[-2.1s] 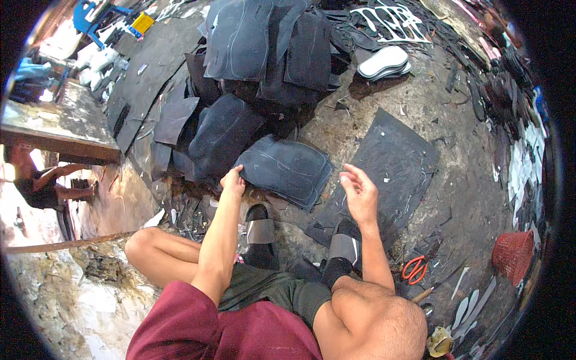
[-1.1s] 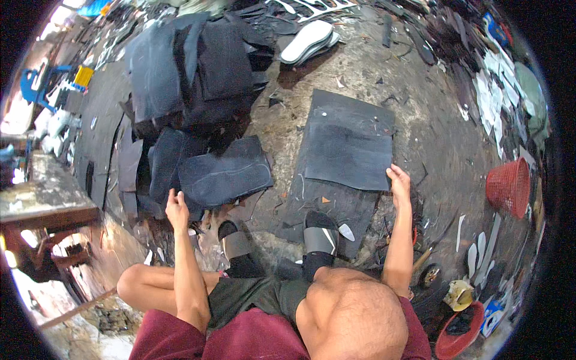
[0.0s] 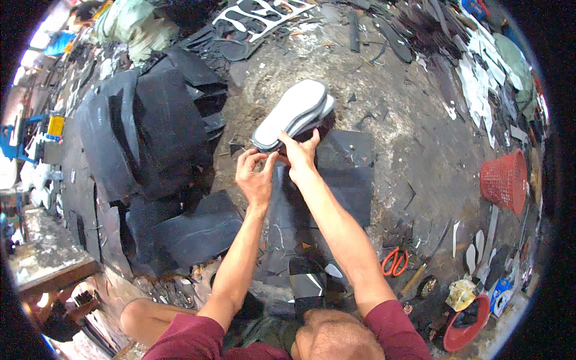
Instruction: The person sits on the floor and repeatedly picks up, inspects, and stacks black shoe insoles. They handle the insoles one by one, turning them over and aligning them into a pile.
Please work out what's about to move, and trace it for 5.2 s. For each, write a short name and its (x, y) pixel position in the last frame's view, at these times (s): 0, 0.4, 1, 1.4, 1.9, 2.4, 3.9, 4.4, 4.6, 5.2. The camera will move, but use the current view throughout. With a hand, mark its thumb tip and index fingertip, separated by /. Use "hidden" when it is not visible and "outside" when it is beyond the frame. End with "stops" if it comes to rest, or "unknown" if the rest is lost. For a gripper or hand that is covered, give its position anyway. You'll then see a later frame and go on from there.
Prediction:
black rubber sheet with chalk outlines: (342, 193) (342, 193) (342, 193) (342, 193) (342, 193) (342, 193) (342, 193) (342, 193) (342, 193) (324, 185)
black and white insole: hidden hidden (315, 185) (376, 197) (308, 221) (265, 220) (299, 266) (320, 275) (329, 290) (419, 182)
black and white insole: (290, 112) (327, 118) (326, 183) (323, 201) (320, 225) (373, 224) (425, 244) stops
black and white insole: hidden hidden (298, 182) (239, 203) (216, 210) stops
left hand: (274, 155)/(261, 153) (222, 190)/(209, 176) (294, 225)/(296, 185) (204, 231)/(216, 204) (317, 256)/(299, 212) (239, 253)/(260, 229) (289, 266)/(287, 252) (319, 251)/(319, 254) (347, 259)/(351, 266) (310, 184)/(307, 177)
right hand: (278, 131)/(312, 132) (336, 146)/(327, 130) (321, 238)/(335, 191) (423, 233)/(408, 192) (312, 279)/(327, 234) (405, 257)/(396, 223) (319, 245)/(323, 228) (363, 223)/(344, 227) (373, 282)/(367, 270) (453, 214)/(465, 203)

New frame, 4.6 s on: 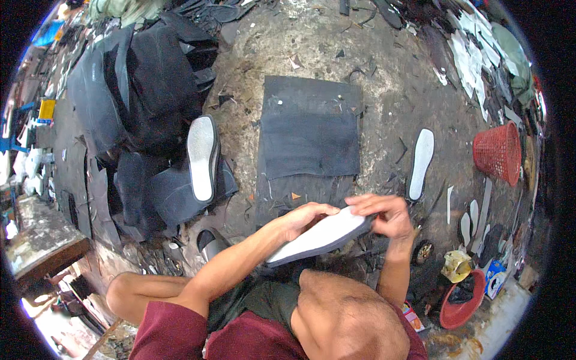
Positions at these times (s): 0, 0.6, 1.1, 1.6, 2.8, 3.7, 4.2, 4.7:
black rubber sheet with chalk outlines: (311, 146) (311, 133) (307, 132) (307, 132) (307, 132) (305, 136) (308, 156) (308, 156)
black and white insole: (320, 236) (407, 123) (313, 156) (312, 161) (317, 158) (308, 145) (304, 138) (304, 138)
black and white insole: (421, 164) (421, 164) (421, 164) (421, 164) (421, 164) (421, 164) (421, 164) (326, 164)
left hand: (337, 208)/(342, 218) (297, 134)/(294, 130) (268, 162)/(263, 159) (269, 167)/(263, 163) (300, 173)/(302, 159) (284, 165)/(299, 164) (319, 199)/(318, 183) (293, 187)/(286, 175)
right hand: (367, 229)/(360, 213) (446, 161)/(457, 152) (358, 155)/(361, 142) (354, 159)/(359, 148) (346, 157)/(368, 148) (315, 217)/(314, 185) (413, 134)/(444, 139) (360, 165)/(376, 136)

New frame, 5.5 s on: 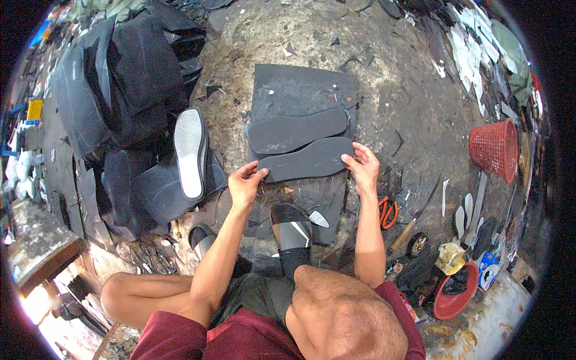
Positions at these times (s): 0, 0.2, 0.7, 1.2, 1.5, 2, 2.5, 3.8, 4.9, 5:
black rubber sheet with chalk outlines: (301, 148) (301, 148) (304, 144) (231, 206) (209, 223) (218, 246) (218, 240) (103, 185) (97, 209) (97, 209)
black rubber sheet with chalk outlines: (165, 189) (165, 189) (165, 189) (165, 189) (165, 189) (165, 189) (165, 189) (165, 189) (214, 188) (208, 190)
left hand: (266, 171)/(258, 162) (267, 170)/(258, 162) (267, 171)/(259, 159) (222, 145)/(233, 134) (210, 119)/(216, 148) (237, 144)/(257, 170) (225, 154)/(270, 130) (115, 238)/(116, 230) (191, 196)/(201, 192) (183, 195)/(192, 190)
right hand: (343, 157)/(352, 143) (342, 157)/(351, 144) (341, 158)/(361, 144) (279, 284)/(267, 277) (266, 181)/(273, 136) (279, 230)/(297, 219) (276, 197)/(305, 171) (265, 125)/(264, 112) (240, 185)/(240, 169) (254, 173)/(253, 160)

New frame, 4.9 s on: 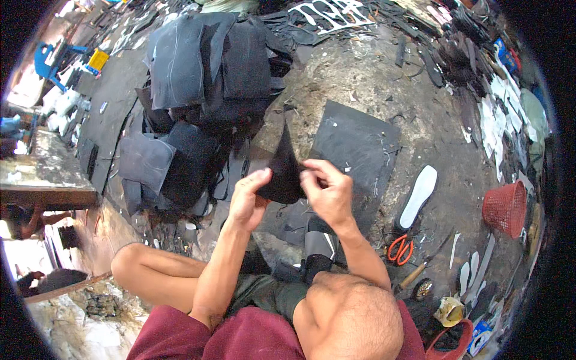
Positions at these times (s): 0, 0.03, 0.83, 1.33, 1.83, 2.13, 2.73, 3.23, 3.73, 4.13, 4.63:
black rubber sheet with chalk outlines: (281, 171) (274, 172) (374, 170) (349, 170) (374, 156) (334, 167) (331, 156) (331, 156) (331, 156) (331, 156) (333, 146)
plain black rubber sheet: (292, 175) (295, 172) (329, 160) (465, 255) (461, 247) stops
black and white insole: (418, 196) (418, 196) (418, 196) (418, 196) (418, 196) (418, 184) (368, 179) (380, 185) (450, 208) (438, 197) (438, 197)
black and white insole: hidden hidden hidden hidden hidden hidden (363, 177) (341, 188) (337, 171) (397, 200) (442, 187)
left hand: (262, 169)/(270, 169) (253, 167)/(261, 167) (338, 194)/(332, 167) (295, 192)/(306, 186) (335, 174)/(329, 136) (328, 179)/(322, 178) (359, 214)/(353, 182) (321, 209)/(340, 198) (307, 183)/(323, 189) (341, 204)/(345, 185) (327, 143)/(329, 141)
right hand: (307, 171)/(309, 160) (318, 167)/(320, 157) (335, 216)/(377, 175) (440, 231)/(457, 231) (391, 176)/(405, 151) (406, 191)/(428, 181) (362, 219)/(372, 192) (396, 216)/(388, 197) (431, 229)/(446, 219) (430, 223)/(433, 208) (453, 218)/(466, 215)

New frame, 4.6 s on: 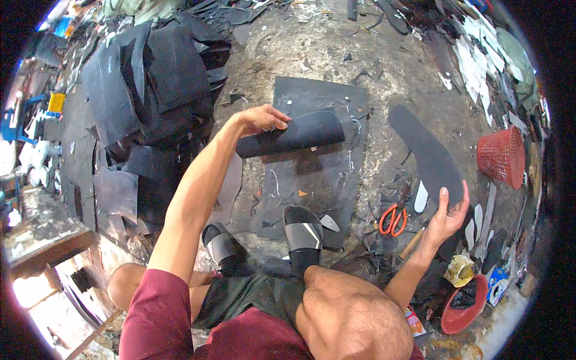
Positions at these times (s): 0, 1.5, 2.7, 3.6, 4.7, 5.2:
black rubber sheet with chalk outlines: (292, 133) (318, 142) (349, 160) (310, 161) stops
black and white insole: (421, 196) (421, 196) (421, 196) (421, 196) (348, 216) (313, 175)
black and white insole: (430, 157) (318, 171) hidden (311, 146) stops
left hand: (290, 128)/(294, 123) (276, 172)/(271, 167) (309, 193)/(318, 176) (330, 205)/(329, 189) (318, 224)/(326, 201) (276, 177)/(266, 166)
right hand: (448, 190)/(464, 184) (354, 174)/(362, 160) (362, 173)/(382, 141) (423, 156)/(453, 154) (382, 222)/(389, 205) (354, 174)/(359, 166)

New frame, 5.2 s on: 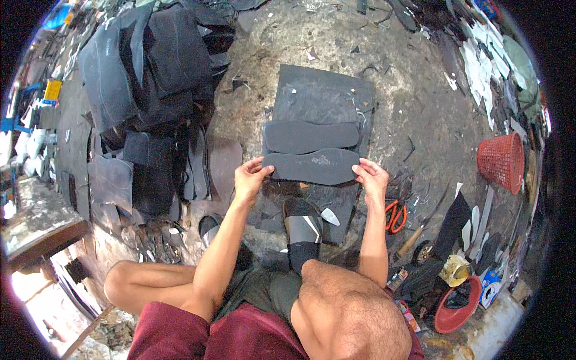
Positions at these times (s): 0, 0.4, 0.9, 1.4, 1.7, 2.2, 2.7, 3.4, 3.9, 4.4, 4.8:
black rubber sheet with chalk outlines: (311, 152) (311, 152) (311, 152) (308, 159) (270, 163) (249, 175) (240, 201) (297, 170) (296, 197) (300, 168) (299, 168)
black and white insole: (312, 166) (313, 166) (313, 166) (304, 179) hidden hidden hidden hidden hidden hidden hidden
black and white insole: (311, 136) (311, 136) (311, 136) (311, 136) (307, 127) (297, 112) (300, 137) hidden hidden hidden hidden
left hand: (274, 168)/(263, 156) (274, 169)/(265, 160) (271, 168)/(263, 161) (255, 172)/(258, 164) (264, 142)/(275, 131) (262, 150)/(279, 135) (232, 163)/(254, 143) (191, 124)/(197, 97) (274, 172)/(282, 118) (276, 115)/(281, 119) (262, 126)/(263, 132)
right hand: (354, 167)/(359, 159) (352, 168)/(358, 160) (353, 167)/(368, 163) (342, 187)/(354, 176) (292, 248)/(289, 248) (332, 169)/(342, 140) (326, 191)/(342, 179) (335, 153)/(348, 121) (316, 169)/(315, 142) (309, 124)/(303, 117) (301, 118)/(301, 105)

